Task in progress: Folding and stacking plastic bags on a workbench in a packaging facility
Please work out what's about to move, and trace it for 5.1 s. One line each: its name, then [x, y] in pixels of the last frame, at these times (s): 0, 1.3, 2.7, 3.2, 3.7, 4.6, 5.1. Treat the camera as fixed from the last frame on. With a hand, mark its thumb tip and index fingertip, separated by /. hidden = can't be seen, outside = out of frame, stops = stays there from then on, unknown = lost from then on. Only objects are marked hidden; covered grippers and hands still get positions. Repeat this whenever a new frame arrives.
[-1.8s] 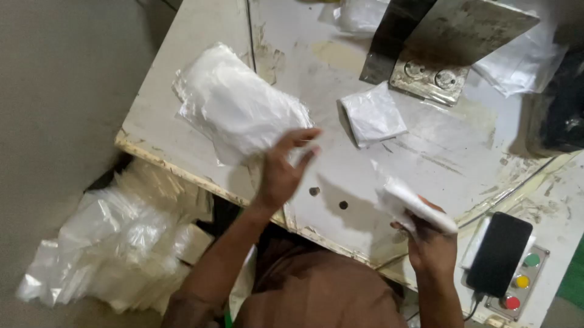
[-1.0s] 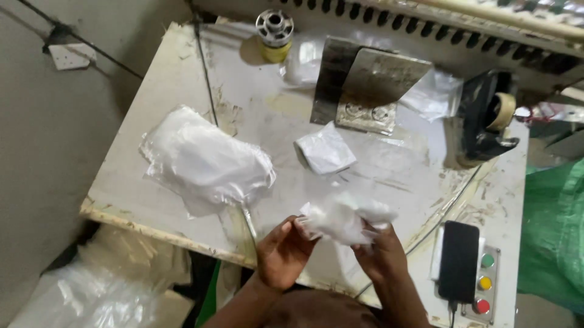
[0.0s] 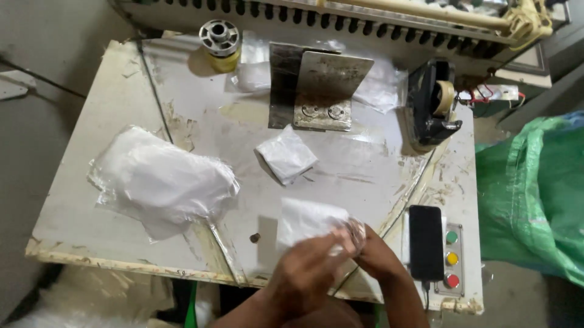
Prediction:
folded bundle of clear plastic bags: [312, 224] [321, 238] [326, 274] [332, 219] [348, 220] [315, 192] [332, 195]
folded square packet of plastic bags: [287, 155] [287, 155] [287, 155] [287, 155] [287, 155] [281, 147] [309, 163]
left hand: [336, 265]/[353, 250] [319, 242]/[307, 209] [328, 255]/[331, 229] [311, 243]/[338, 232] [329, 231]/[356, 227] [288, 177]/[288, 159] [326, 172]/[323, 163]
right hand: [336, 240]/[327, 230] [332, 237]/[333, 214] [336, 256]/[336, 256] [466, 105]/[471, 131] [444, 148]/[437, 158] [326, 193]/[329, 182] [342, 196]/[334, 188]

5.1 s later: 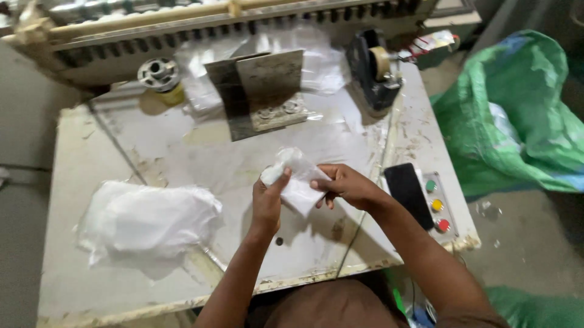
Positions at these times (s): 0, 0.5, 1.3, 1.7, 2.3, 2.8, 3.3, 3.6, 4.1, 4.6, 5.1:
stack of clear plastic bags: hidden [312, 63] [312, 56] [329, 41] [402, 144] [296, 176] [296, 184] [299, 190] [298, 203] [290, 210] [264, 211]
left hand: [290, 169]/[286, 162] [297, 187]/[296, 176] [297, 193]/[299, 182] [300, 194]/[302, 185] [351, 108]/[350, 108] [239, 203]/[255, 199] [272, 210]/[261, 147] [271, 213]/[268, 185] [271, 219]/[265, 210] [242, 231]/[239, 231] [236, 235]/[226, 237]
right hand: [310, 186]/[303, 180] [510, 122]/[506, 99] [315, 46]/[314, 47] [325, 55]/[332, 48] [424, 188]/[450, 179] [349, 189]/[364, 192] [331, 191]/[328, 144] [330, 195]/[324, 172] [335, 195]/[323, 190] [338, 197]/[333, 195] [331, 204]/[325, 199]

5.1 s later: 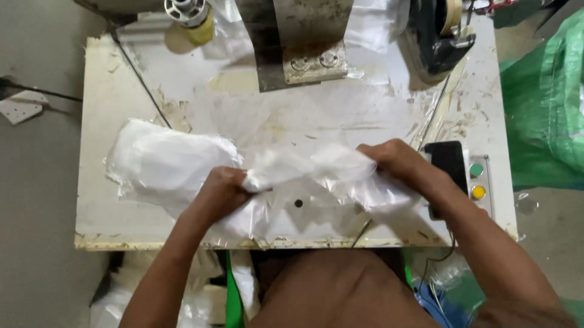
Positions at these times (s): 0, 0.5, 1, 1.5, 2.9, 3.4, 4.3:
stack of clear plastic bags: [287, 173] [228, 155] [282, 167] [306, 172] [325, 161] [326, 235] [327, 186]
stack of clear plastic bags: hidden [379, 148] [369, 132] stops
left hand: [256, 192]/[245, 192] [234, 171]/[223, 167] [306, 183]/[294, 170] [300, 160]/[296, 143] [303, 203]/[296, 191] [295, 252]/[312, 255] [298, 190]/[303, 172]
right hand: [360, 174]/[354, 167] [378, 130]/[377, 118] [373, 144]/[356, 127] [322, 165]/[330, 167] [328, 212]/[331, 192] [350, 231]/[361, 181] [335, 198]/[338, 183]

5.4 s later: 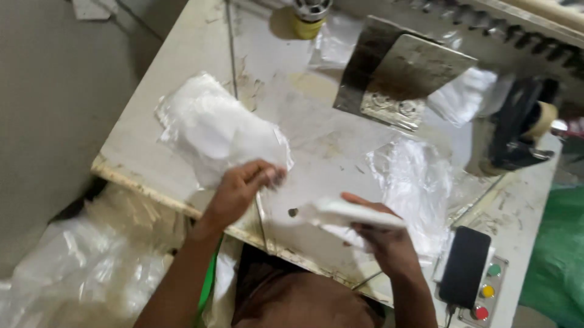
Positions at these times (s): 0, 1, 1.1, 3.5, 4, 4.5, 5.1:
stack of clear plastic bags: [354, 217] [343, 191] [384, 178] [357, 190] [357, 191] [353, 193] [354, 206]
left hand: [274, 172]/[283, 174] [376, 226]/[384, 221] [379, 236]/[395, 234] [358, 200]/[358, 177] [359, 203]/[359, 177] [350, 207]/[348, 179] [343, 210]/[350, 184]
right hand: [356, 227]/[349, 200] [364, 215]/[364, 230] [379, 212]/[372, 204] unknown

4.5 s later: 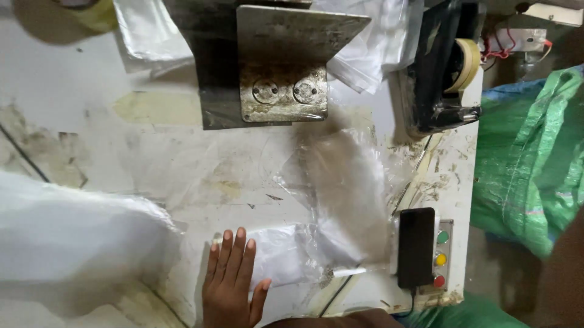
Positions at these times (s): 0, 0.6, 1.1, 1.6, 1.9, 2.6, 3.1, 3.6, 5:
stack of clear plastic bags: [266, 257] [273, 244] [277, 269] [286, 305] [287, 270] [278, 262] [293, 255] [258, 195] [244, 177]
stack of clear plastic bags: [347, 193] [347, 193] [347, 193] [347, 193] [347, 193] [347, 193] [347, 193] [341, 187] outside
left hand: [269, 277]/[255, 241] [264, 278]/[260, 242] [278, 277]/[269, 258] [286, 305]/[285, 283] [292, 326]/[291, 311] outside/[297, 315] [314, 318]/[326, 310] [278, 288]/[250, 237] outside
right hand: [507, 72]/[516, 34] [276, 291]/[287, 235] [291, 278]/[283, 254] [301, 315]/[302, 311] [318, 314]/[315, 298] [495, 104]/[473, 114] [323, 302]/[327, 294] [351, 225]/[393, 177] outside

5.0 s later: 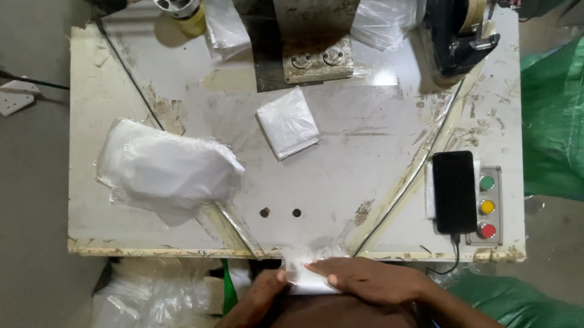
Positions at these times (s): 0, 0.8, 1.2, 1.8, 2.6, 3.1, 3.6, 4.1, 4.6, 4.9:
stack of clear plastic bags: [312, 272] [312, 206] [364, 185] [299, 233] [318, 170] [323, 202] [330, 190] [329, 209] [343, 242] [340, 244]
left hand: [282, 268]/[302, 273] [287, 205]/[288, 182] [218, 186]/[208, 187] [251, 240]/[286, 218] [334, 223]/[339, 216] [330, 218]/[320, 182] [325, 201]/[318, 168] [328, 204]/[320, 183] [333, 227]/[336, 207] [336, 219]/[330, 221]
right hand: [329, 278]/[305, 266] [316, 229]/[323, 198] [361, 200]/[362, 178] [316, 224]/[301, 210] [345, 201]/[336, 195] [337, 193]/[345, 208] [333, 203]/[343, 165] [340, 203]/[335, 183] [346, 225]/[347, 222] [352, 220]/[346, 223]

